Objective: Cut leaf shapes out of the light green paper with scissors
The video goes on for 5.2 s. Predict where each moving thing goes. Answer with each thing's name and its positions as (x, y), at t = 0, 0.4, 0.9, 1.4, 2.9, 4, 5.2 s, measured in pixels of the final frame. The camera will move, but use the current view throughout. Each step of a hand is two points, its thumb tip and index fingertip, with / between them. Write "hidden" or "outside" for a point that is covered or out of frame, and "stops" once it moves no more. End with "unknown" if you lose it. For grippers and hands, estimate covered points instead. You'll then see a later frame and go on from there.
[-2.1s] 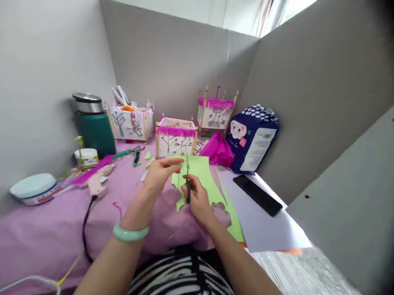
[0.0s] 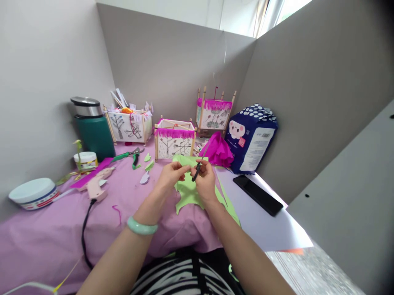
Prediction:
black-handled scissors: (198, 169) (198, 168) (197, 169) (192, 178) stops
small light green paper piece: (190, 166) (189, 167) (184, 166) (181, 162) stops
left hand: (191, 167)/(188, 170) (190, 165)/(186, 173) (187, 162)/(179, 170) (185, 161)/(180, 163) stops
right hand: (192, 168)/(197, 162) (192, 169)/(197, 162) (190, 170)/(194, 165) (186, 184)/(188, 177) stops

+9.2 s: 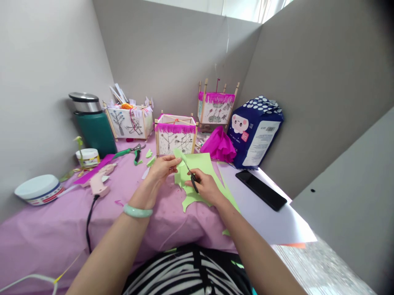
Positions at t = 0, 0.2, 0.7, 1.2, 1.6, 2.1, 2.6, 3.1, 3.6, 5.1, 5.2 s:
left hand: (184, 160)/(178, 162) (185, 159)/(178, 161) (187, 158)/(180, 160) (190, 158)/(185, 161) (190, 159)/(187, 162) (191, 160)/(189, 162) (190, 159)/(187, 163) (186, 158)/(180, 159) (187, 160)/(181, 162) stops

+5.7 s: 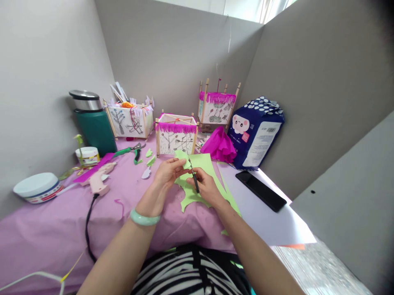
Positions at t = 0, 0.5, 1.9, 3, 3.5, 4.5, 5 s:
small light green paper piece: (183, 157) (182, 158) (179, 160) (177, 163) stops
left hand: (187, 161)/(182, 162) (187, 161)/(183, 162) (183, 164)/(179, 163) (179, 168)/(173, 168) (176, 170)/(172, 170) (178, 167)/(175, 167) (179, 167)/(175, 167)

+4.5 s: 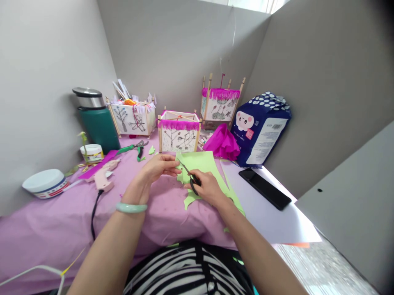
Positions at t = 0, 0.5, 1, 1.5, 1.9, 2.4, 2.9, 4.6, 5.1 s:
small light green paper piece: (180, 163) (180, 163) (180, 163) (181, 164) (181, 164) (185, 160) (188, 158) stops
left hand: (181, 164)/(178, 164) (182, 164)/(178, 164) (183, 166)/(179, 166) (183, 166)/(179, 167) (183, 163)/(180, 164) (187, 160)/(184, 164) (190, 158)/(187, 160) (193, 158)/(189, 158) (196, 158)/(192, 160)
right hand: (187, 182)/(188, 176) (187, 182)/(188, 178) (187, 183)/(187, 177) (187, 182)/(187, 177) (188, 182)/(188, 177) (186, 182)/(189, 175) (190, 178)/(191, 174) (191, 175)/(192, 173) (191, 175)/(192, 173)

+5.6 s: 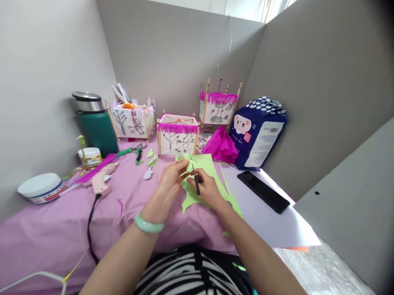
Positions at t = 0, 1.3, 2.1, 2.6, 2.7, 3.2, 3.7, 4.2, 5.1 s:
black-handled scissors: (195, 177) (194, 178) (195, 178) (195, 178) (196, 176) (207, 167) (205, 169) (208, 167) (194, 177)
small light green paper piece: (188, 161) (186, 164) (187, 164) (186, 164) (187, 164) (195, 173) (195, 172) (197, 171) (179, 156)
left hand: (190, 161)/(187, 162) (186, 162)/(184, 162) (186, 162)/(183, 162) (187, 161)/(184, 161) (188, 161)/(185, 161) (197, 172)/(193, 174) (194, 173)/(193, 173) (201, 171)/(198, 170) (186, 160)/(182, 160)
right hand: (188, 179)/(190, 177) (188, 182)/(190, 179) (187, 181)/(190, 179) (188, 180)/(191, 179) (190, 178)/(192, 178) (198, 170)/(203, 161) (197, 173)/(200, 165) (199, 170)/(203, 163) (187, 181)/(188, 176)

